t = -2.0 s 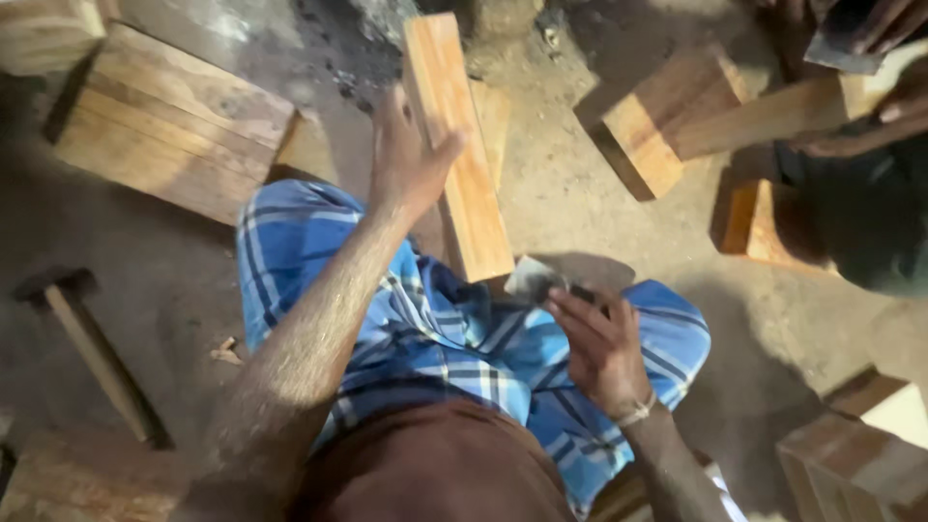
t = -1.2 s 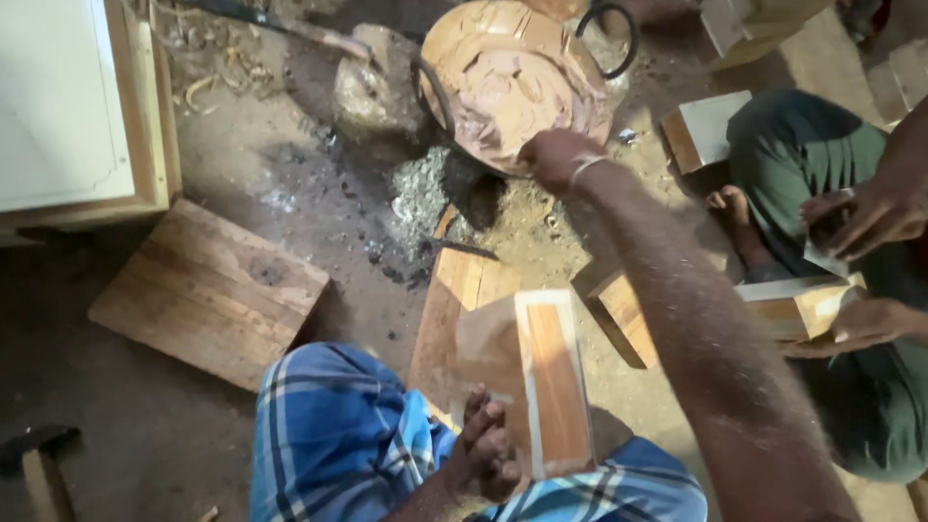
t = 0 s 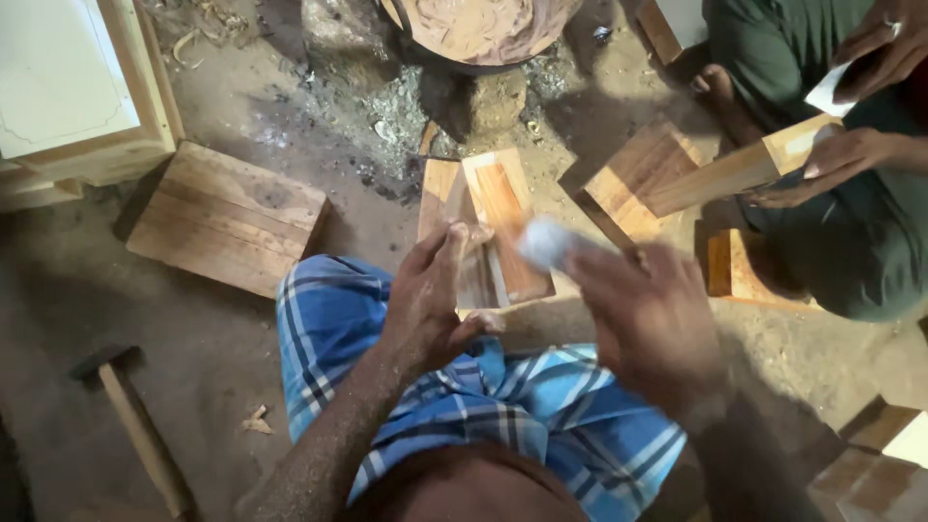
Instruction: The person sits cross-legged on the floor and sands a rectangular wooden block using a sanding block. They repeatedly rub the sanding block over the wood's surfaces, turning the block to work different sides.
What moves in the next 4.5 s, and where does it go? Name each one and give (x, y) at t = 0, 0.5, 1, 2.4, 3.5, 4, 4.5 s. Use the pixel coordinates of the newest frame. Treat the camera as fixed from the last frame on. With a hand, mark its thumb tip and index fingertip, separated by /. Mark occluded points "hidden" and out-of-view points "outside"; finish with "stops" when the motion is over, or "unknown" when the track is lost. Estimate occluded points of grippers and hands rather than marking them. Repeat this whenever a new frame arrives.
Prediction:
wooden box with white face: (496, 232) (524, 215) (508, 225) (515, 160) outside hidden hidden
putty knife with black handle: (551, 246) (646, 336) (566, 214) (521, 339) (519, 335) (547, 349) (561, 168)
knotty wooden box with white face: (61, 75) (61, 75) (61, 75) (61, 75) (61, 75) (61, 75) (36, 32)
left hand: (501, 321)/(455, 227) (523, 228)/(532, 160) (498, 308)/(512, 262) (527, 209)/(522, 159) outside (671, 443)/(706, 408) (152, 144)/(107, 102)
right hand: (593, 301)/(569, 270) (643, 370)/(651, 338) (570, 252)/(573, 214) (532, 346)/(522, 322) (524, 359)/(507, 337) (556, 361)/(542, 350) (571, 202)/(567, 182)

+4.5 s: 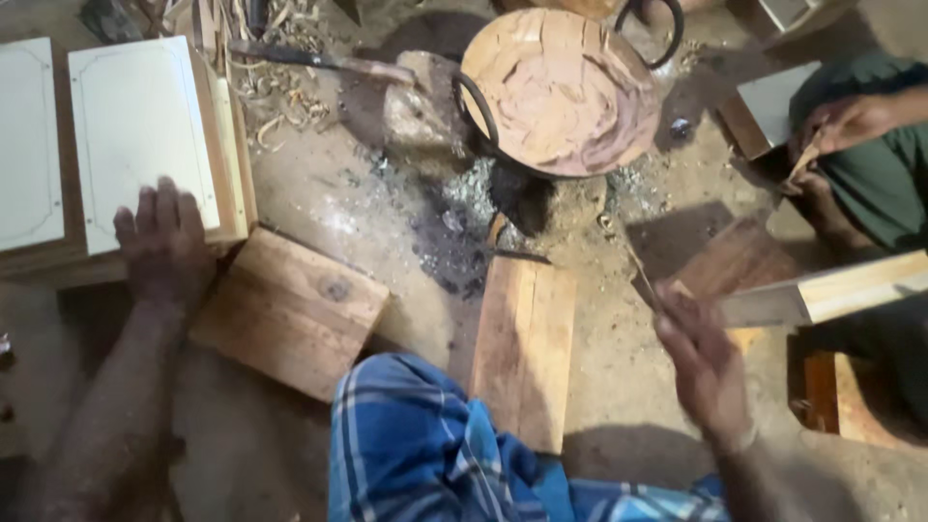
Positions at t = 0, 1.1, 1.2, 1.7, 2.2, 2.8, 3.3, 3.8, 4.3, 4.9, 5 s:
putty knife with black handle: (645, 283) (667, 425) (650, 437) (557, 382) (549, 376) (506, 416) (567, 395) (535, 413) (593, 351) (647, 311) (649, 312)
knotty wooden box with white face: (142, 142) (558, 373) (567, 374) (558, 372) (556, 374) (561, 370) (545, 382) (548, 379) (558, 378) (564, 375) (565, 375)
left hand: (228, 230)/(193, 192) (482, 376)/(451, 356) (485, 374)/(464, 365) (480, 361)/(481, 366) (484, 361)/(481, 361) (478, 361)/(481, 359) (484, 358)/(486, 355) (487, 359)/(485, 360) (483, 363)/(477, 363) (482, 371)/(472, 373) (481, 372)/(473, 374)
right hand: (657, 324)/(650, 297) (685, 443)/(656, 399) (659, 463)/(638, 414) (574, 421)/(567, 391) (551, 418)/(551, 387) (510, 443)/(522, 414) (573, 431)/(570, 393) (547, 445)/(545, 414) (604, 389)/(604, 363) (659, 346)/(655, 328) (664, 344)/(663, 325)

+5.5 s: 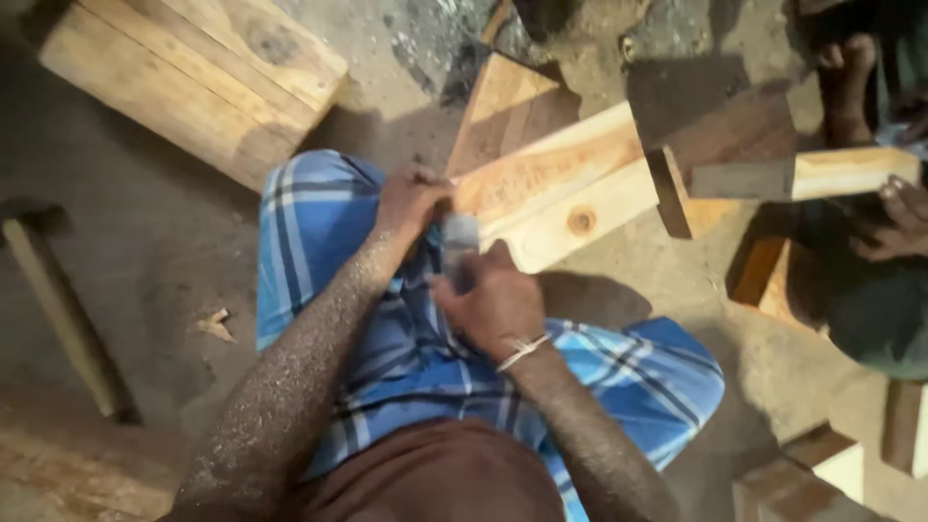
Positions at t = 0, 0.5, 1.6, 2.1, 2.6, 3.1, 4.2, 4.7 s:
putty knife with black handle: (460, 249) (651, 166) (583, 250) (582, 245) (570, 247) (585, 238) (601, 213) (524, 273)
left hand: (450, 189)/(444, 188) (460, 170)/(449, 174) (446, 161)/(433, 160) (445, 163)/(433, 162) stops
right hand: (456, 272)/(478, 257) (661, 204)/(666, 171) (575, 292)/(591, 258) (606, 281)/(596, 251) (587, 295)/(590, 261) (624, 270)/(613, 251) (595, 266)/(603, 244) (525, 307)/(536, 293)

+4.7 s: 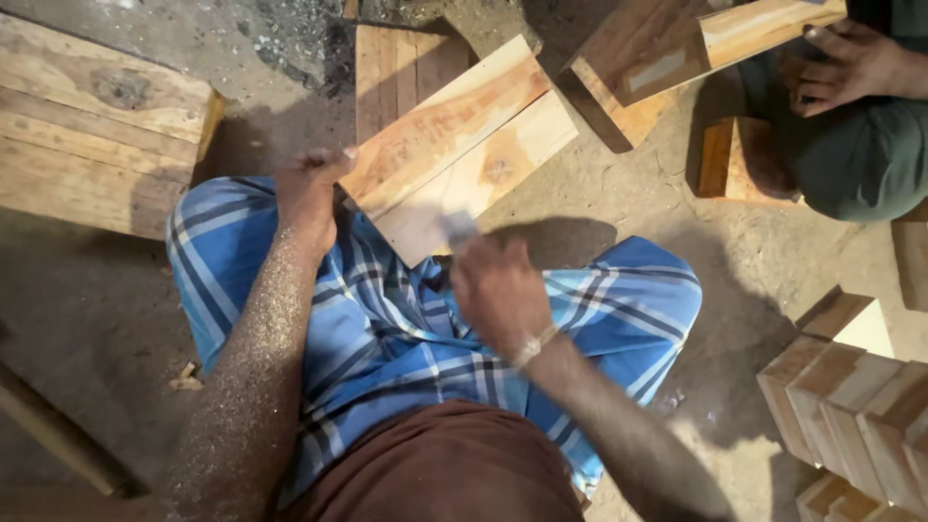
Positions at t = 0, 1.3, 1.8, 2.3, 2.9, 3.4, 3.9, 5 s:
putty knife with black handle: (461, 235) (471, 259) (514, 244) (529, 260) outside hidden hidden (467, 171)
knotty wooden box with white face: (458, 148) (451, 144) (447, 143) (456, 142) (469, 147) (470, 147) (474, 143) (460, 122)
left hand: (354, 157)/(339, 162) (380, 209)/(369, 199) (374, 207)/(364, 197) (376, 196)/(366, 175) (387, 183)/(381, 177) (411, 200)/(394, 198) (401, 187)/(393, 185) (381, 143)/(370, 159)
right hand: (473, 268)/(480, 251) (476, 252)/(477, 239) (523, 272)/(519, 247) (554, 255)/(536, 249) outside outside outside (489, 203)/(485, 179)

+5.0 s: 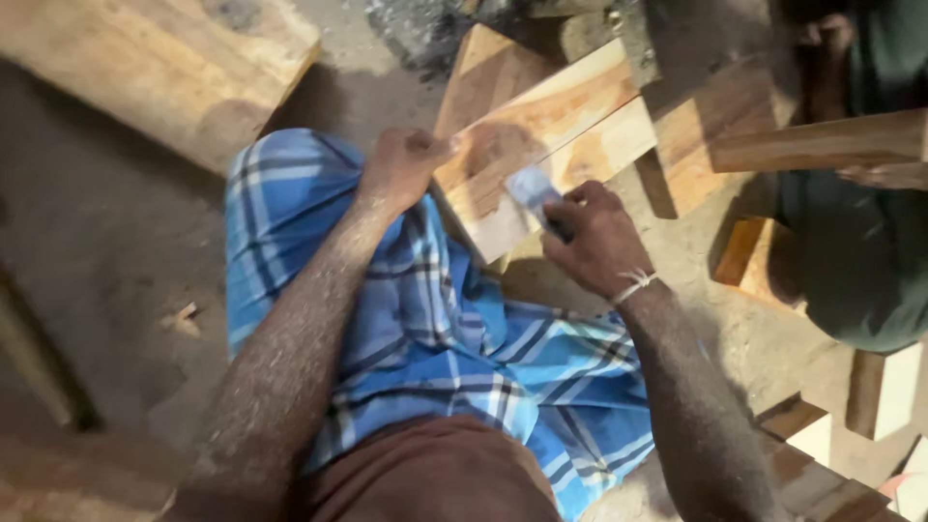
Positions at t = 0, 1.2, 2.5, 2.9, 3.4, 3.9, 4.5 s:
putty knife with black handle: (536, 199) (657, 152) (654, 110) (602, 161) (502, 229) (581, 174) (643, 129)
right hand: (548, 236)/(550, 212) (654, 169)/(665, 152) (668, 154)/(663, 132) (617, 197)/(613, 169) (523, 265)/(520, 239) (596, 199)/(597, 177) (651, 167)/(655, 146)

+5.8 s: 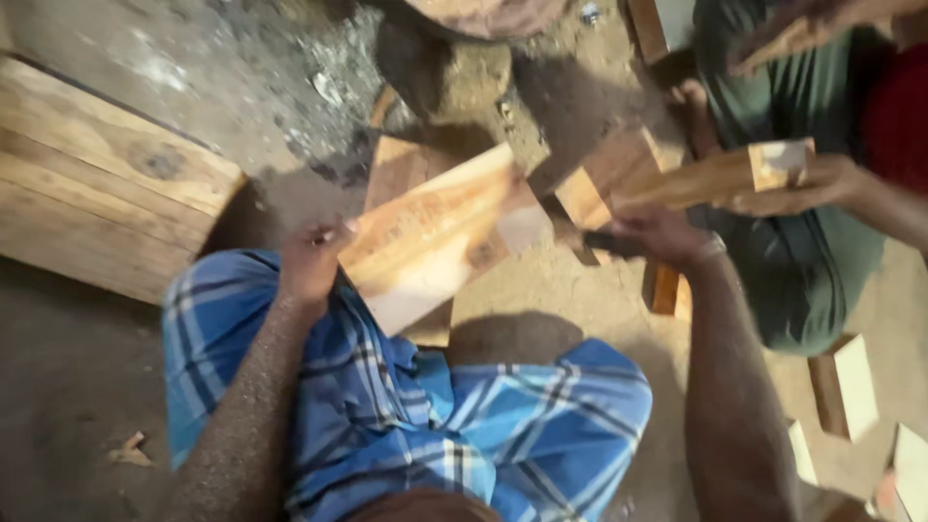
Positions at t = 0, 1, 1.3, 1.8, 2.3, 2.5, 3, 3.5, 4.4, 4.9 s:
putty knife with black handle: (594, 239) (544, 39) (496, 155) (472, 102) (481, 208) (490, 168) (475, 203) (505, 302) (558, 312) (476, 152)
knotty wooden box with white face: (442, 239) (439, 231) (439, 230) (435, 228) (436, 226) (437, 225) (435, 222) (430, 209) (421, 237) (429, 251)
left hand: (352, 226)/(350, 228) (489, 344)/(445, 274) (439, 291)/(407, 234) (435, 292)/(403, 243) (435, 289)/(410, 245) (436, 286)/(409, 242) (434, 287)/(406, 244) (419, 276)/(401, 242) (442, 242)/(453, 236) (383, 254)/(410, 211)
right hand: (606, 221)/(599, 229) (567, 42)/(553, 38) (492, 186)/(498, 148) (495, 155)/(482, 133) (493, 251)/(496, 228) (491, 221)/(493, 198) (503, 256)/(487, 222) (509, 342)/(504, 321) (545, 350)/(559, 311) (480, 198)/(477, 166)

